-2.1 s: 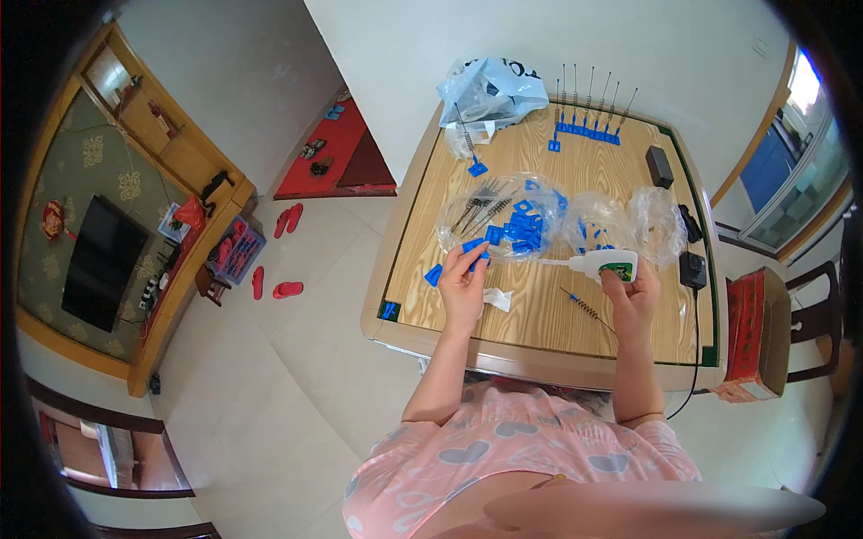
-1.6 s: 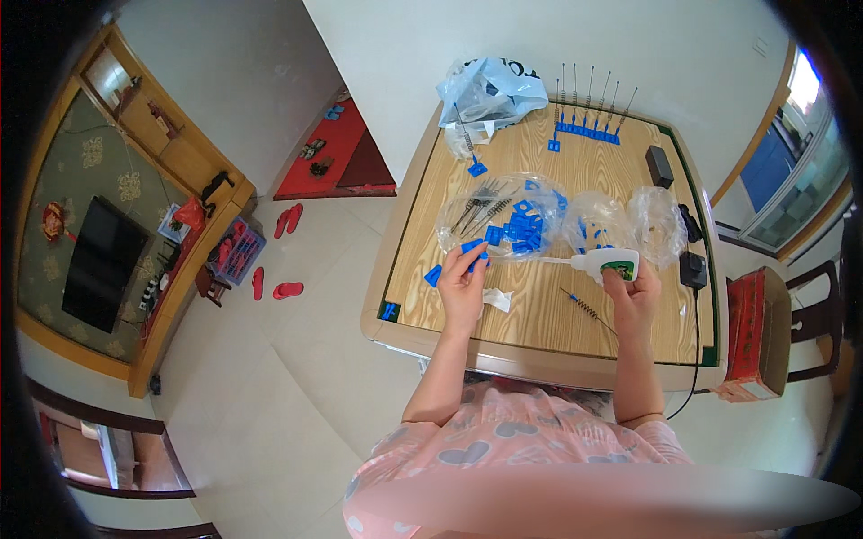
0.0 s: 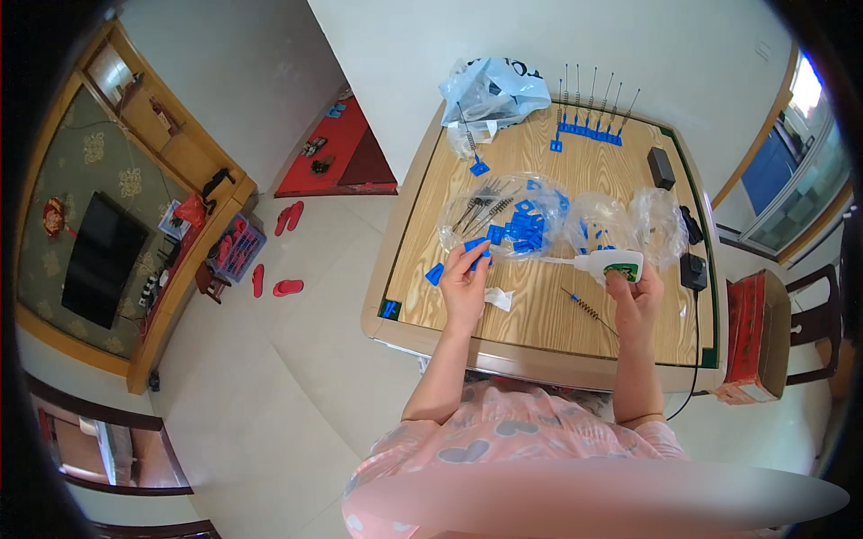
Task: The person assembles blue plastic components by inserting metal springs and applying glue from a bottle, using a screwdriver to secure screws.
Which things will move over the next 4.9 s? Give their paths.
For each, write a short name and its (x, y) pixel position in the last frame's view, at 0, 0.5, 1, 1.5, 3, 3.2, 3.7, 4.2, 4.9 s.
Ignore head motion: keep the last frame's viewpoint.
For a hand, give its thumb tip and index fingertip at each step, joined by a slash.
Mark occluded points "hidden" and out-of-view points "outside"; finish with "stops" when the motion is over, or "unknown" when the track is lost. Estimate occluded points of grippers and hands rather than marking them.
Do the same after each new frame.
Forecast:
white glue bottle with green label: (611, 264) (609, 263) (627, 256) (643, 274) (652, 294) stops
blue plastic base: (477, 248) (478, 248) (493, 260) (502, 278) (513, 304) stops
coiled metal spring rod with blue tips: (588, 309) (588, 309) (588, 309) (588, 309) (588, 309) (577, 292) (564, 279) stops
left hand: (486, 259)/(487, 244) (488, 258)/(488, 243) (493, 264)/(494, 249) (502, 281)/(505, 269) (518, 308)/(523, 294) stops
right hand: (606, 275)/(612, 257) (605, 272)/(610, 256) (625, 263)/(625, 253) (634, 279)/(640, 265) (581, 300)/(584, 285) (574, 300)/(573, 289) (541, 298)/(529, 286) stops

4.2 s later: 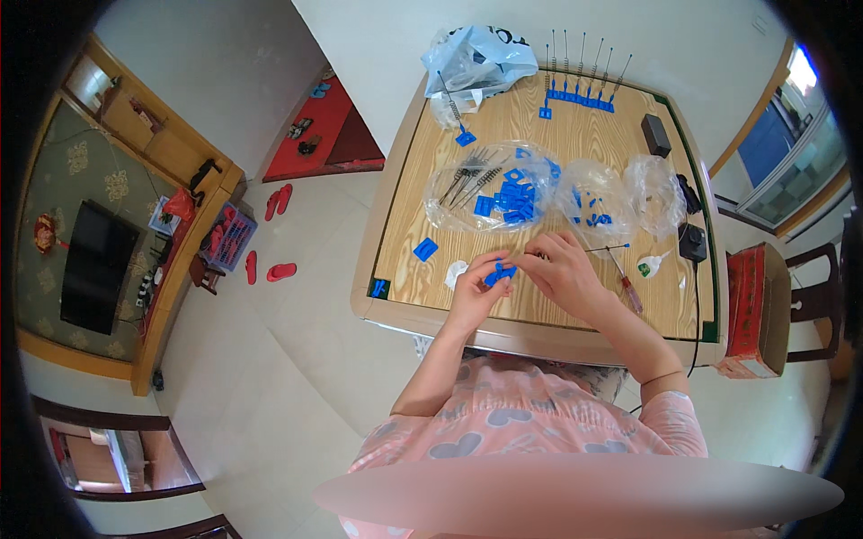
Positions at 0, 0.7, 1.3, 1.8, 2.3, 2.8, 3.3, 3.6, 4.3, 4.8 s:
blue plastic base: (500, 274) (501, 274) (494, 267) (488, 266) (490, 264) (498, 261) (513, 248) (517, 247) (509, 255) (498, 248)
coiled metal spring rod with blue tips: (550, 256) (551, 253) (560, 266) (568, 271) (567, 256) (548, 263) (560, 261) (567, 258) (561, 258) (578, 244)
crumpled white tissue: (454, 274) (454, 274) (454, 274) (454, 274) (454, 274) (454, 274) (487, 274) (493, 266) (493, 293) (493, 293)
left hand: (507, 280)/(512, 264) (507, 279)/(512, 263) (504, 277)/(502, 255) (497, 283)/(484, 239) (505, 282)/(479, 234) (506, 281)/(472, 234) (479, 276)/(476, 269) (480, 275)/(474, 273) (508, 277)/(491, 238) (507, 263)/(489, 241)
right hand: (530, 271)/(515, 262) (529, 268)/(517, 259) (549, 246)/(538, 239) (559, 258)/(548, 232) (535, 252)/(536, 244) (510, 255)/(520, 252) (525, 244)/(538, 243) (528, 244)/(541, 243) (522, 248)/(531, 248) (545, 225)/(544, 218)

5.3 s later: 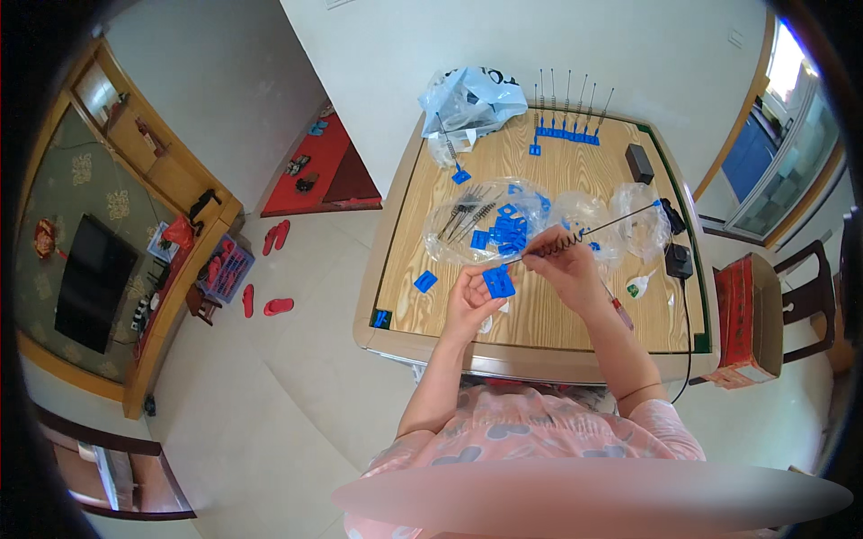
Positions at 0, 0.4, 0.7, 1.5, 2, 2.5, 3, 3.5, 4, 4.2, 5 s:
blue plastic base: (499, 282) (493, 283) (493, 282) (486, 274) (484, 274) (479, 267) (479, 262) (473, 262) (470, 264) (470, 265) (463, 284)
coiled metal spring rod with blue tips: (562, 243) (553, 244) (552, 243) (528, 232) (526, 235) (509, 204) (490, 189) (518, 212) (527, 204) (530, 208) (537, 297)
left hand: (506, 300)/(491, 269) (499, 302)/(485, 272) (498, 302)/(483, 274) (489, 292)/(479, 257) (490, 292)/(477, 256) (464, 270)/(480, 256) (453, 260)/(478, 245) (459, 259)/(462, 239) (463, 263)/(462, 242) (461, 263)/(462, 242) (439, 263)/(472, 262)
right hand: (528, 259)/(530, 252) (521, 265)/(526, 255) (520, 264)/(522, 258) (508, 258)/(509, 247) (508, 259)/(508, 247) (497, 232)/(503, 227) (483, 222)/(493, 219) (499, 238)/(498, 229) (508, 232)/(505, 226) (508, 234)/(504, 227) (501, 300)/(503, 289)

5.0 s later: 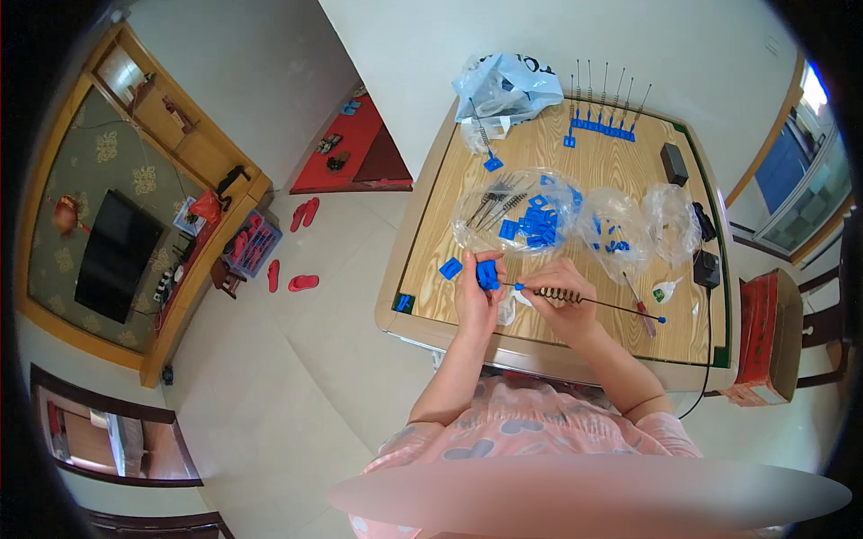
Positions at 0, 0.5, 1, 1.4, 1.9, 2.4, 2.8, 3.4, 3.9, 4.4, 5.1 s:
blue plastic base: (487, 275) (486, 275) (508, 289) (513, 301) (491, 288) (494, 285) stops
coiled metal spring rod with blue tips: (561, 295) (562, 290) (567, 234) (559, 208) (571, 299) (566, 294) (564, 278) stops
left hand: (463, 252)/(497, 254) (461, 252)/(496, 245) (481, 260)/(522, 251) (492, 266)/(526, 258) (464, 266)/(478, 240) (469, 262)/(488, 242) (478, 260)/(501, 245) stops
right hand: (523, 295)/(526, 284) (522, 294)/(529, 284) (520, 235)/(526, 227) (532, 214)/(536, 209) (533, 309)/(538, 300) (529, 305)/(535, 292) (528, 289)/(534, 279) stops

